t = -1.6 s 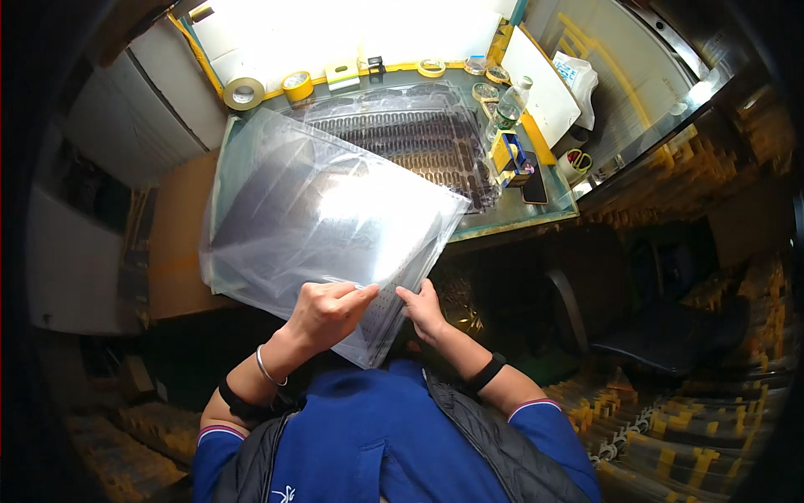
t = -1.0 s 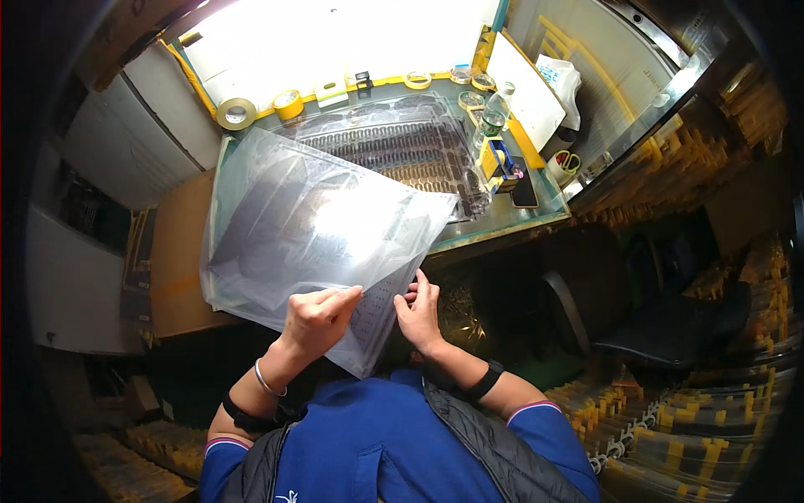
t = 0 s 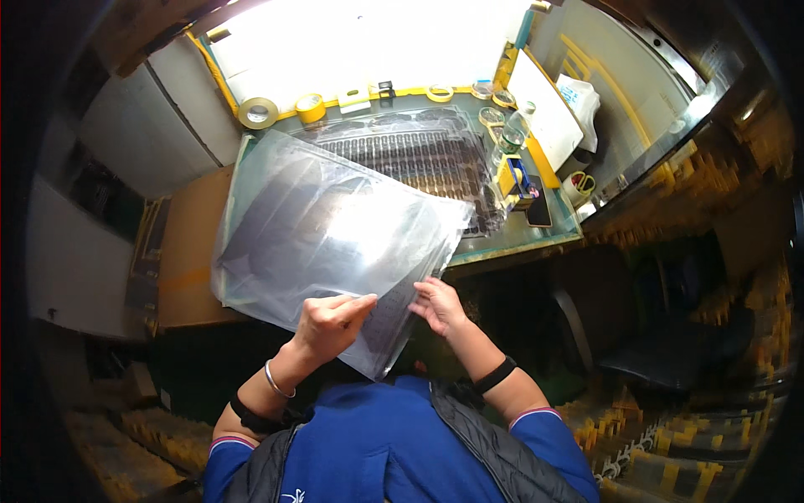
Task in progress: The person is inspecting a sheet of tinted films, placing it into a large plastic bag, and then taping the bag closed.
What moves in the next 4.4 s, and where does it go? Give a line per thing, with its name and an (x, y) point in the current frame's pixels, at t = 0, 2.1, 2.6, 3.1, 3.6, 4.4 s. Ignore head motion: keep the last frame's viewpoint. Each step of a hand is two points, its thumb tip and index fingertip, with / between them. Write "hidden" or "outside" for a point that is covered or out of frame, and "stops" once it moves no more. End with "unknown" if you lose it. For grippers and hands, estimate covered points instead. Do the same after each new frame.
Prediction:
large clear plastic bag: (337, 248) (344, 240) (357, 249) (354, 254) (348, 256) (238, 237)
sheet of dark tinted films: (337, 248) (340, 222) (346, 225) (342, 230) (335, 232) (229, 235)
left hand: (369, 304)/(377, 298) (316, 323)/(319, 335) (364, 348)/(368, 341) (374, 354)/(378, 354) (349, 335)/(363, 343) (314, 299)/(328, 300)
right hand: (417, 282)/(417, 276) (397, 270)/(399, 260) (444, 377)/(440, 358) (410, 381)/(404, 379) (416, 383)/(410, 386) (328, 181)/(317, 183)

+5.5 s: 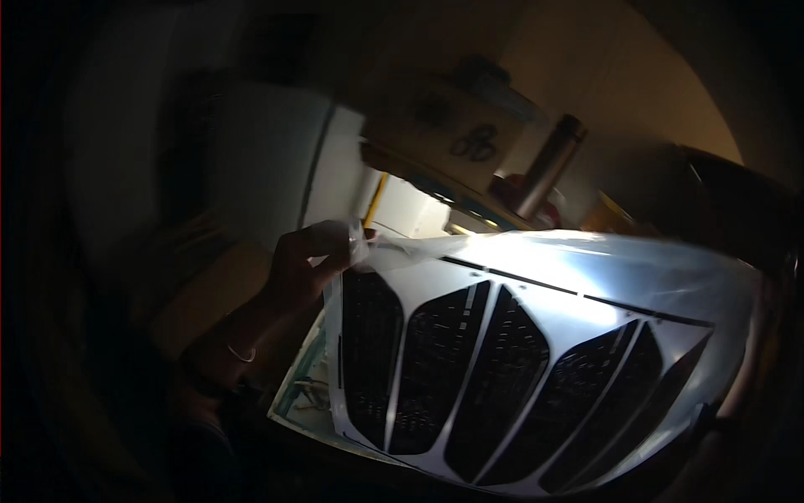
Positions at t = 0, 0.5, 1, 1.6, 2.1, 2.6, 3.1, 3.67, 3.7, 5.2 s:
large clear plastic bag: (534, 352) (588, 350) (538, 303) (567, 327) (593, 353) (641, 411) (644, 414) (636, 390) (636, 389) (597, 400)
sheet of dark tinted films: (502, 377) (557, 387) (522, 337) (523, 355) (559, 407) (593, 470) (593, 476) (586, 450) (586, 450) (556, 434)
left hand: (343, 247)/(345, 245) (289, 252)/(297, 257) (261, 237)/(270, 230) (274, 243)/(280, 256) (538, 332)/(557, 214) (620, 368)/(631, 351) (617, 380)/(615, 364) (622, 373)/(616, 360) (622, 369)/(617, 358) (338, 323)/(339, 321)
right hand: (693, 208)/(693, 194) (766, 259)/(762, 257) (742, 263)/(736, 258) (742, 206)/(730, 218) (742, 163)/(733, 159) (740, 216)/(735, 200) (740, 222)/(737, 208) (736, 216)/(733, 204) (736, 215)/(733, 202) (777, 247)/(779, 233)

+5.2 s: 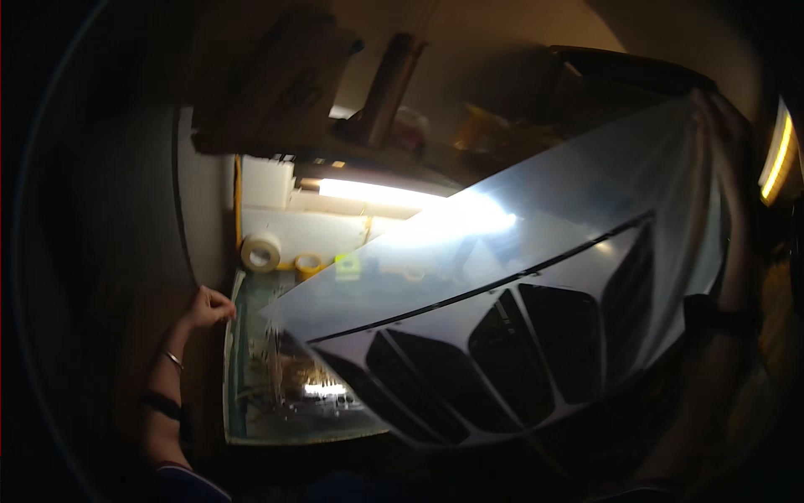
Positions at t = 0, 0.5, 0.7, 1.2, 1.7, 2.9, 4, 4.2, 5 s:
large clear plastic bag: (534, 308) (485, 341) (466, 352) (419, 378) (349, 369) (354, 367) (366, 370) (349, 363) (330, 340)
sheet of dark tinted films: (502, 358) (460, 375) (446, 380) (420, 388) (342, 391) (330, 394) (322, 393) (322, 396) (339, 402)
left hand: (233, 316)/(234, 314) (349, 440)/(356, 411) (364, 433)/(359, 401) (293, 443)/(295, 443) (240, 420)/(237, 425) (224, 416)/(219, 422) (256, 425)/(239, 397) (255, 410)/(241, 382) (249, 355)/(245, 336)

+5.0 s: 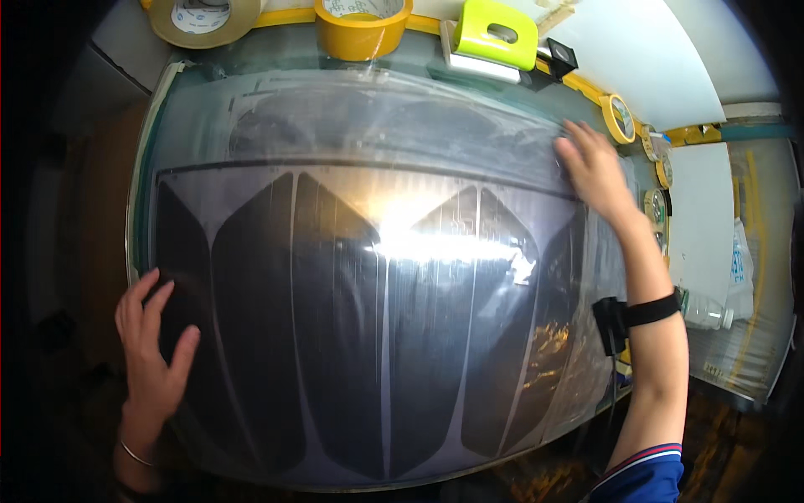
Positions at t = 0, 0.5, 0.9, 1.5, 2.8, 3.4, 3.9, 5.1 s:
large clear plastic bag: (383, 289) (378, 251) (382, 241) (393, 259) (399, 305) (468, 296) (450, 292) (325, 295)
left hand: (183, 333)/(164, 283) (270, 86)/(273, 62) (262, 92)/(262, 84) (144, 125)/(148, 118) unknown
right hand: (564, 146)/(570, 125) (559, 142)/(573, 133) (560, 145)/(571, 131) (619, 173)/(622, 167) (609, 230)/(606, 215) (388, 246)/(408, 163) (589, 211)/(599, 185) (609, 217)/(617, 188)

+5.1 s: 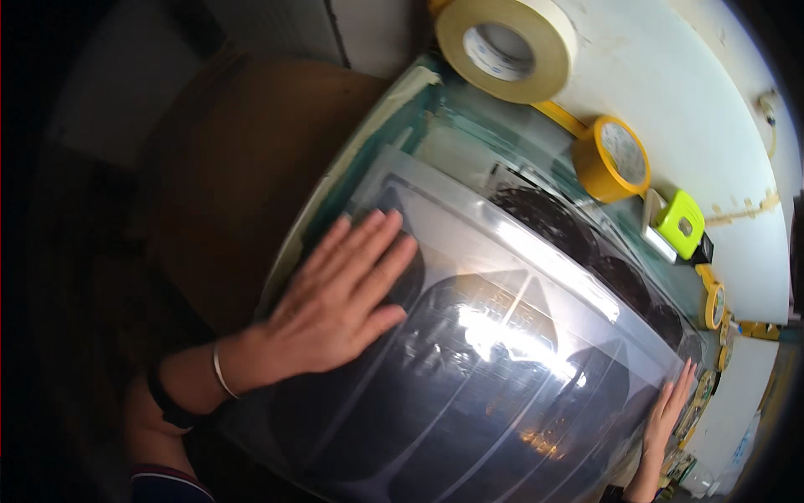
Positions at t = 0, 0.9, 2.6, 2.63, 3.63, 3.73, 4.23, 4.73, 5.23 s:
large clear plastic bag: (465, 365) (459, 370) (473, 363) (465, 358) (463, 380) (474, 384) (467, 373) (471, 367) (469, 378)
right hand: (673, 383)/(688, 361) (623, 403)/(636, 376) (609, 394)/(637, 361) (609, 392)/(637, 359) (638, 377)/(656, 354) (642, 381)/(658, 359) (647, 380)/(660, 359) unknown

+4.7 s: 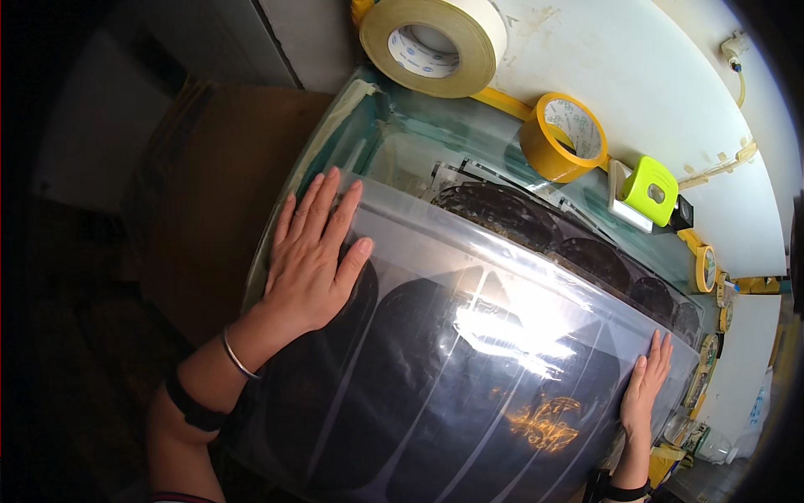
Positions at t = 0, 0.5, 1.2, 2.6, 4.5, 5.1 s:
large clear plastic bag: (465, 365) (464, 375) (482, 365) stops
small piece of clear tape: hidden hidden hidden (646, 487) (561, 322) (551, 311)
left hand: (361, 243)/(351, 184) (502, 397)/(535, 338) (506, 381)/(535, 320) (514, 363)/(543, 311) (526, 384)/(554, 325) unknown

